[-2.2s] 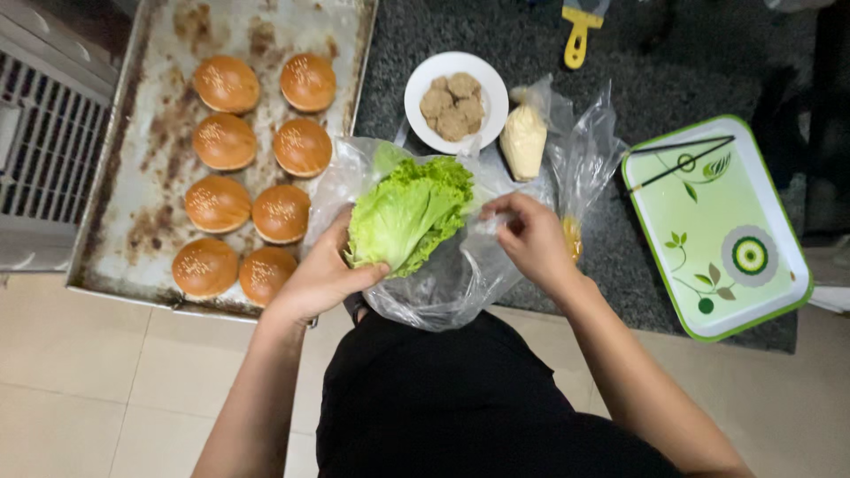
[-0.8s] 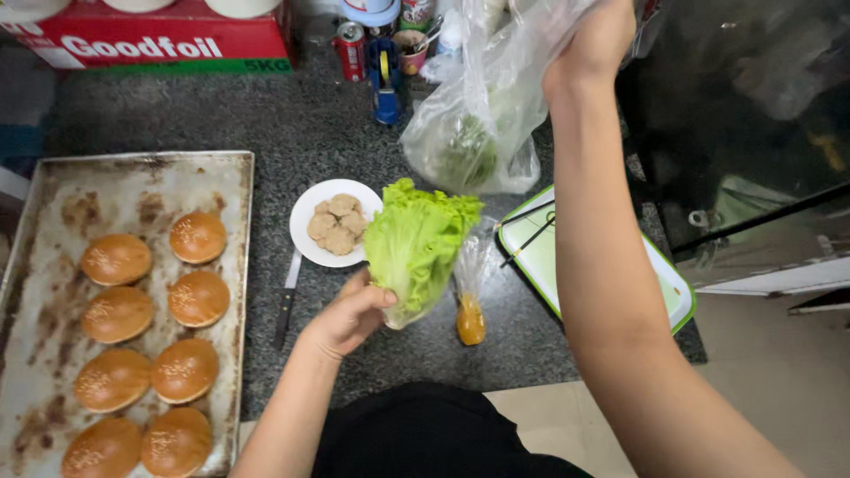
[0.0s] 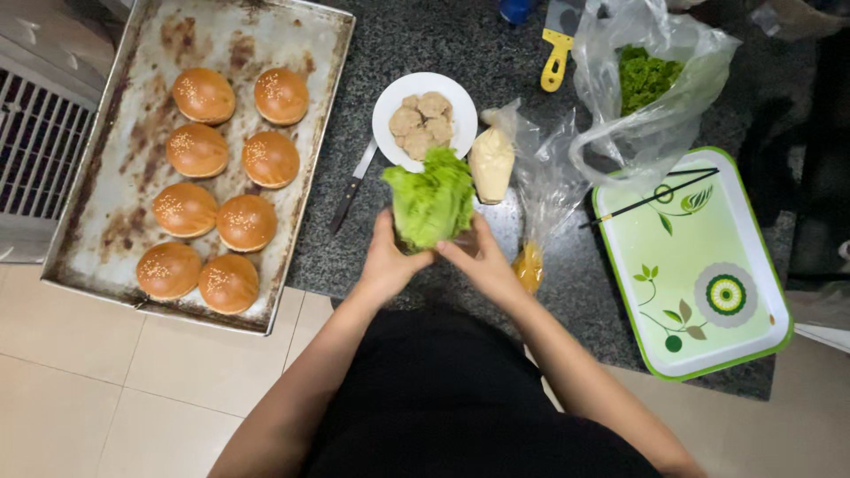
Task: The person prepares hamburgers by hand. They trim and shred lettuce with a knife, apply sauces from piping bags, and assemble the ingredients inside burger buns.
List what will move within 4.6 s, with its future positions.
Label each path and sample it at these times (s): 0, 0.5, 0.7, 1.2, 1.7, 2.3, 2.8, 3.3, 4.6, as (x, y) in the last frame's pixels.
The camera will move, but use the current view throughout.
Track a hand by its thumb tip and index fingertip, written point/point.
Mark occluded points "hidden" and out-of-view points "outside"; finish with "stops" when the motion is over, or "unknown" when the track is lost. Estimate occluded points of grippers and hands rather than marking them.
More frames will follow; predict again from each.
bunch of lettuce leaves: (430, 202) (404, 229) (404, 252) (416, 250) (416, 250) (416, 250) (416, 250) (418, 251) (405, 242)
black-handled knife: (353, 186) (353, 186) (353, 186) (353, 186) (316, 154) (417, 224) (466, 271) (480, 289) (460, 264)
left hand: (437, 250)/(407, 209) (430, 268)/(408, 241) (422, 284)/(412, 274) (351, 212)/(337, 198) (346, 217)/(340, 212) (370, 268)/(366, 249) (381, 311)/(378, 249) (427, 282)/(435, 230) (428, 261)/(425, 227)
right hand: (443, 243)/(457, 207) (429, 235)/(441, 202) (427, 241)/(428, 214) (454, 239)/(451, 229) (417, 244)/(414, 235) (434, 277)/(437, 261) (470, 328)/(483, 296) (478, 339)/(488, 310) (466, 324)/(465, 289)

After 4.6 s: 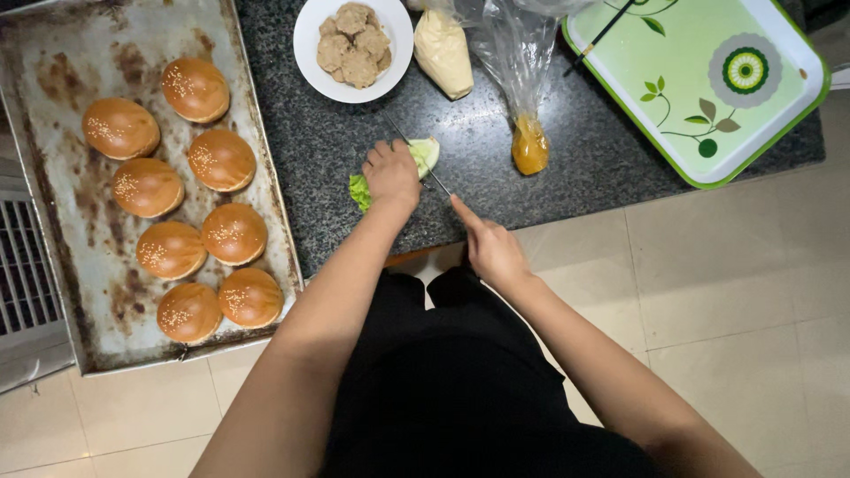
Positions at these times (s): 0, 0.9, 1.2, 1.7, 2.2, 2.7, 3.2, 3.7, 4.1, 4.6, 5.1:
bunch of lettuce leaves: (385, 175) (344, 165) (359, 146) (346, 160) stops
black-handled knife: (436, 179) (471, 201) (442, 182) (452, 182) stops
sesame burger bun: (250, 297) (250, 297) (250, 297) (248, 291) (241, 293) (337, 285) (358, 245) (362, 247) (386, 272) (343, 258) (275, 287)
left hand: (416, 185)/(397, 150) (366, 164)/(366, 130) (358, 208)/(355, 146) (277, 287)/(205, 294) (277, 295)/(200, 299) (316, 319)/(311, 281) (365, 288)/(319, 215) (349, 270)/(329, 215) (406, 321)/(347, 224) (358, 286)/(310, 232) (307, 300)/(233, 275)
right hand: (473, 233)/(458, 199) (509, 254)/(496, 224) (475, 224)/(461, 196) (424, 224)/(409, 207) (368, 263)/(358, 262) (334, 260)/(317, 255) (365, 280)/(355, 207) (386, 276)/(368, 201) (410, 263)/(385, 233) (390, 246)/(385, 220) (350, 171)/(352, 150)

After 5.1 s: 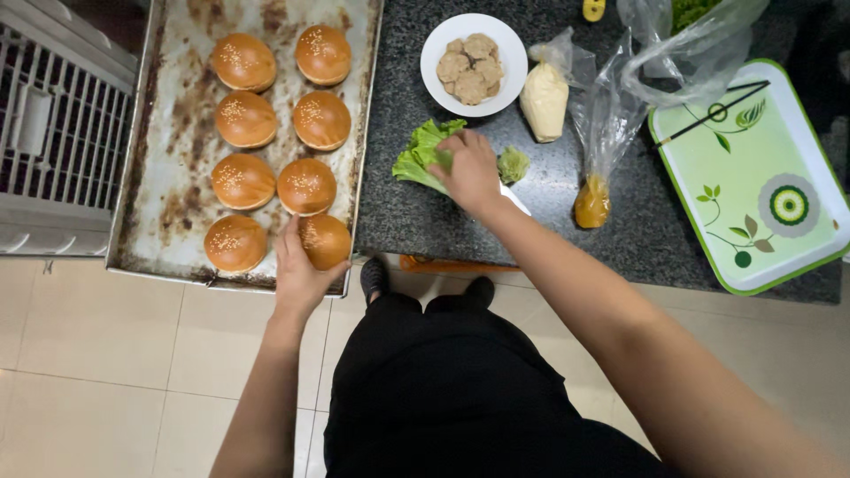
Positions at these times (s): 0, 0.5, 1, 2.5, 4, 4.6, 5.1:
black-handled knife: (517, 204) (517, 204) (517, 204) (528, 208) (470, 173) (469, 163) (476, 158)
lettuce leaf: (438, 139) (497, 133) (467, 219) (451, 169) (477, 170) (480, 174) (492, 187)
left hand: (347, 265)/(293, 215) (417, 246)/(382, 202) (469, 220)/(467, 211) (452, 175)/(443, 167) (464, 179)/(465, 174) (466, 183)/(469, 177) (477, 194)/(476, 189)
right hand: (435, 165)/(444, 148) (532, 123)/(522, 130) (501, 194)/(494, 203) (532, 262)/(532, 242) (489, 231)/(478, 217) (494, 233)/(481, 237) (499, 231)/(493, 254)

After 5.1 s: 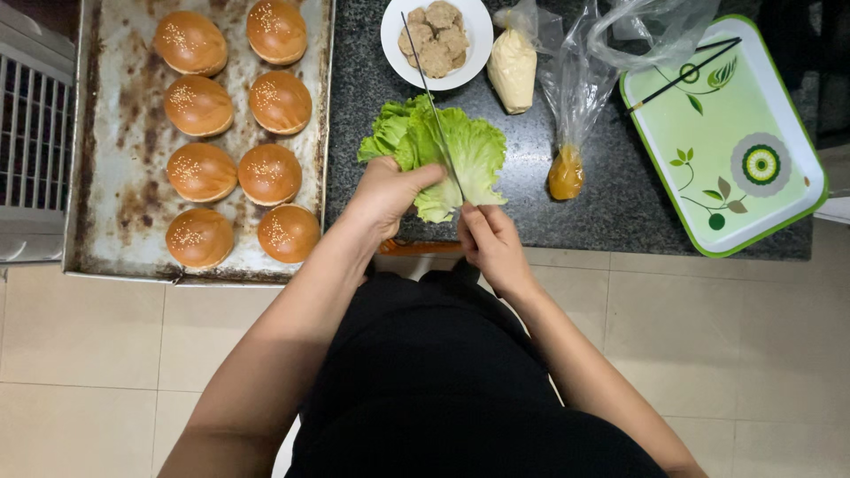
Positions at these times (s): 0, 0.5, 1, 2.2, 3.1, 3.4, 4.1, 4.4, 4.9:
black-handled knife: (440, 133) (443, 132) (446, 131) (449, 129) (459, 159) (513, 185) (599, 235) (585, 218) (530, 182)
lettuce leaf: (457, 162) (460, 169) (461, 168) (475, 187) (459, 200) (466, 203) (520, 158) stops
left hand: (442, 171)/(442, 165) (447, 179)/(449, 168) (447, 163)/(452, 162) (456, 182)/(463, 179) (457, 195)/(466, 192) (469, 198)/(468, 187) (532, 165)/(520, 133) (492, 157)/(499, 130) (394, 159)/(385, 165)
right hand: (467, 206)/(464, 231) (470, 213)/(467, 237) (472, 207)/(470, 237) (477, 219)/(476, 227) (483, 225)/(491, 185) (523, 229)/(548, 199) (591, 251)/(592, 242) (579, 242)/(579, 232) (530, 222)/(533, 208)

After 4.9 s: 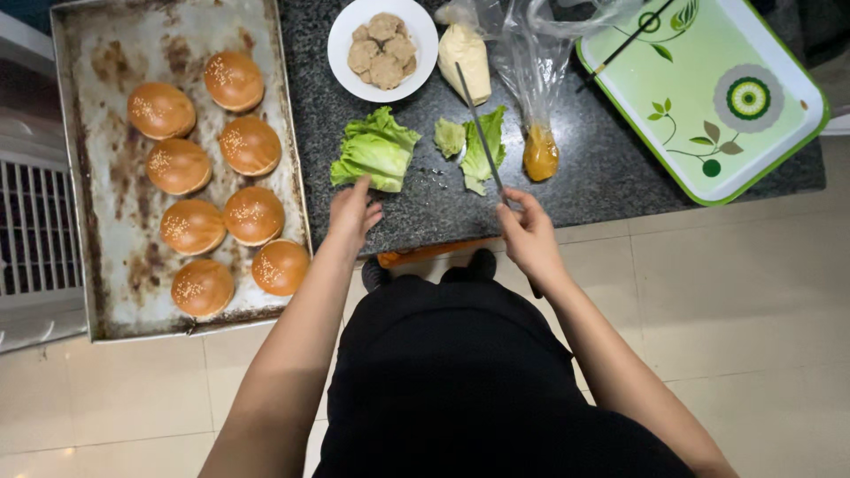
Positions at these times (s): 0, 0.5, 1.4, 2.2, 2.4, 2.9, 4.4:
black-handled knife: (493, 170) (468, 191) (377, 184) (429, 156) (418, 187) (381, 181) (385, 162)
lettuce leaf: hidden (351, 186) (382, 187) (406, 180) (394, 171) (366, 168) (409, 174)
left hand: (365, 178)/(360, 185) (354, 189)/(349, 183) (359, 199)/(369, 186) (395, 188)/(396, 187) (380, 182)/(380, 180) (365, 176)/(365, 173) (391, 186)/(390, 174)
right hand: (500, 209)/(503, 194) (476, 226)/(477, 212) (409, 224)/(412, 201) (453, 197)/(442, 194) (436, 223)/(430, 190) (420, 235)/(406, 204) (424, 227)/(412, 215)

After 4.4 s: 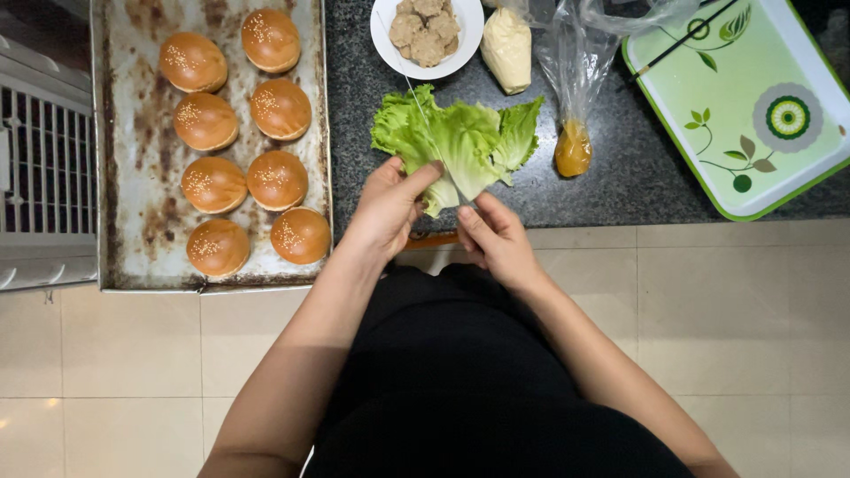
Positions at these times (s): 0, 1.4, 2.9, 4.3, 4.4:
black-handled knife: (433, 139) (436, 133) (408, 106) (431, 130) (438, 154)
lettuce leaf: (456, 155) (467, 170) (448, 177) (450, 195) (460, 198)
left hand: (436, 164)/(435, 153) (444, 167)/(454, 160) (430, 165)/(437, 162) (428, 171)/(443, 169) (439, 171)/(452, 167)
right hand: (464, 210)/(452, 198) (474, 213)/(466, 213) (464, 210)/(459, 201) (475, 210)/(471, 172) (471, 212)/(471, 172)

